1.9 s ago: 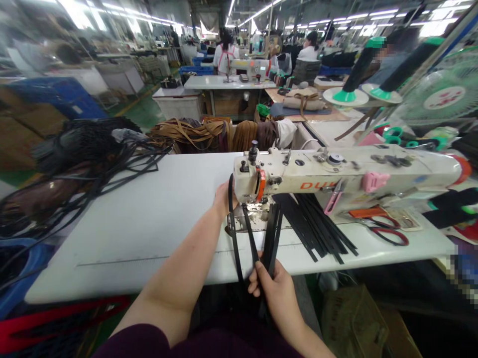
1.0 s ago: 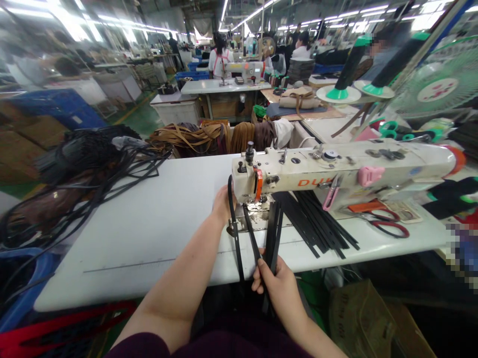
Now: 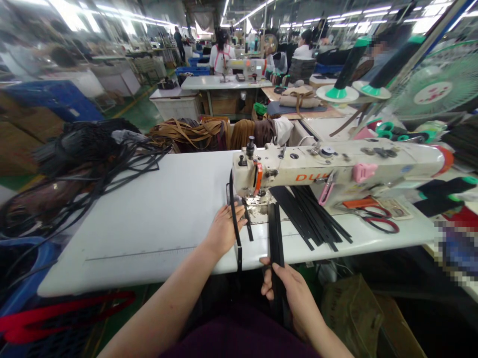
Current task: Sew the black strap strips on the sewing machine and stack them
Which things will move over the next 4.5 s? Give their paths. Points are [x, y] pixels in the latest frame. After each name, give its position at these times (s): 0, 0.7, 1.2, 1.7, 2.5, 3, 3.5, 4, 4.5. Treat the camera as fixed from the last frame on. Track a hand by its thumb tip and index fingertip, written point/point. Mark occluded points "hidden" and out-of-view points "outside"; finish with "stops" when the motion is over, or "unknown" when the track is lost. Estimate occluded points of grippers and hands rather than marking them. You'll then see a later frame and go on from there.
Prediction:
bunch of black strap strips: [276, 249] [278, 249] [279, 248] [282, 248] [269, 241] [268, 237] [269, 237] [269, 239] [272, 246]
short black strap strip: hidden hidden hidden [266, 241] [251, 230] stops
left hand: [244, 218]/[247, 210] [244, 218]/[247, 210] [245, 218]/[247, 208] [239, 207]/[245, 205] unknown
right hand: [271, 258]/[263, 260] [270, 261]/[270, 269] [270, 261]/[269, 263] [270, 265]/[271, 260] [256, 253]/[258, 250] [255, 250]/[257, 250] [256, 248]/[257, 249] [257, 250]/[257, 248] [270, 256]/[262, 259]

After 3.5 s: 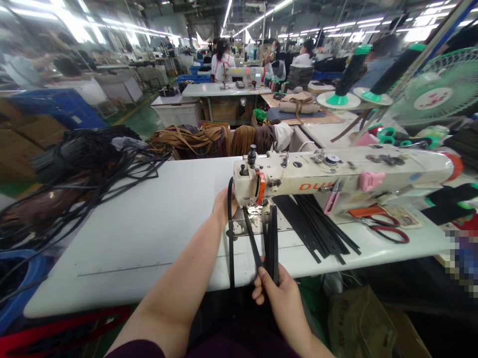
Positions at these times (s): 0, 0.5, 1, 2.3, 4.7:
bunch of black strap strips: [272, 249] [272, 251] [276, 259] [279, 258] [275, 253]
right hand: [258, 263]/[259, 262] [260, 264]/[260, 261] [273, 271]/[265, 273] [271, 274]/[269, 279] [260, 267]/[263, 271]

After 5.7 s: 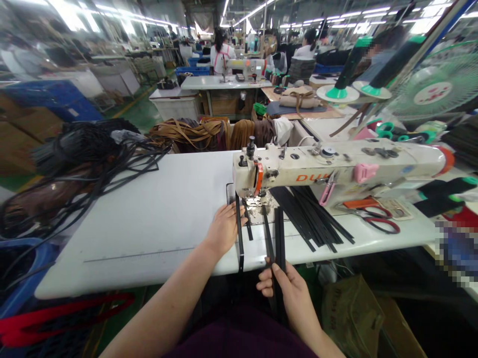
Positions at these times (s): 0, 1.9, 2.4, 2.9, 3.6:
bunch of black strap strips: [279, 249] [265, 245] [265, 244] [297, 234] hidden
short black strap strip: [268, 237] [251, 233] [251, 234] hidden hidden
left hand: [244, 217]/[248, 209] [241, 190]/[243, 187] unknown
right hand: [272, 261]/[267, 262] [258, 261]/[254, 263] [257, 260]/[254, 263] [287, 248]/[287, 257] [277, 221]/[278, 208]

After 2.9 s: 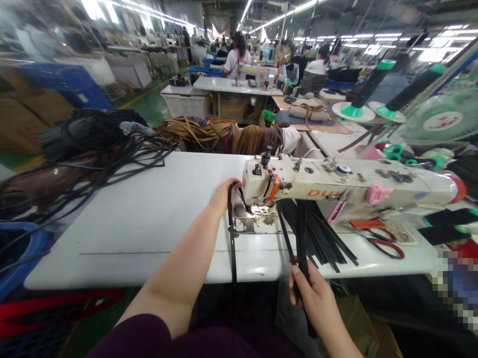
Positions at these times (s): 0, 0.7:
right hand: [291, 263]/[289, 271] [281, 233]/[283, 219]

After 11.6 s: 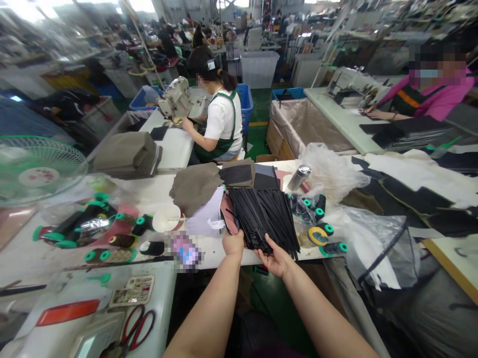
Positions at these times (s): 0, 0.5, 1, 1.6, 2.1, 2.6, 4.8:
stack of pink, blue and black fabric panels: [232, 214] [235, 215] [234, 209] [238, 212] [237, 205] [232, 198] hidden
left hand: [240, 230]/[235, 227] [240, 235]/[238, 235] [239, 245]/[239, 246] [238, 243]/[238, 245] [225, 218]/[222, 223] [213, 196]/[207, 200] unknown
right hand: [264, 234]/[257, 242] [265, 241]/[258, 246] [266, 248]/[261, 252] [273, 247]/[268, 249] [272, 246]/[267, 247] [266, 244]/[261, 245] outside/[447, 296]

